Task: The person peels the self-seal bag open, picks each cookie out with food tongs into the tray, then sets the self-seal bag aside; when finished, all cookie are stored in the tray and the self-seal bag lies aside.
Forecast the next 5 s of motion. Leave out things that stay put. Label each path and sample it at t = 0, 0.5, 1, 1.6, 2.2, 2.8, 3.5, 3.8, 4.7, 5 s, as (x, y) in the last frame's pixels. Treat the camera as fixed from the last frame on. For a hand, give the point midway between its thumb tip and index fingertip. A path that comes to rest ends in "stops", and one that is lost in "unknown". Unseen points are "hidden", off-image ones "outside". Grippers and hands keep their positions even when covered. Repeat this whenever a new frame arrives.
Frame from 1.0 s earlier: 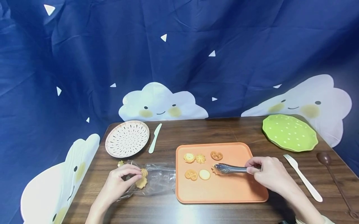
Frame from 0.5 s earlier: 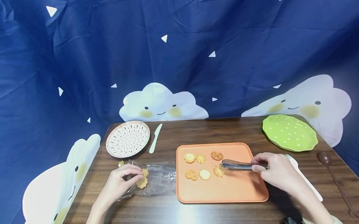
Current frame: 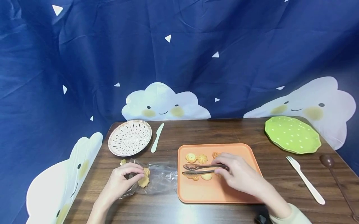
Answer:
brown food tongs: (205, 169) (173, 174) (158, 179) (159, 179) (202, 167) (251, 165) (248, 167) (210, 170) (162, 173) (158, 174)
golden swirl cookie: (144, 181) (144, 181) (141, 182) (143, 182) (182, 165) (233, 161) (234, 164) stops
right hand: (218, 167) (183, 172) (169, 176) (169, 177) (213, 167) (264, 167) (261, 169) (222, 169) (170, 173) (168, 174)

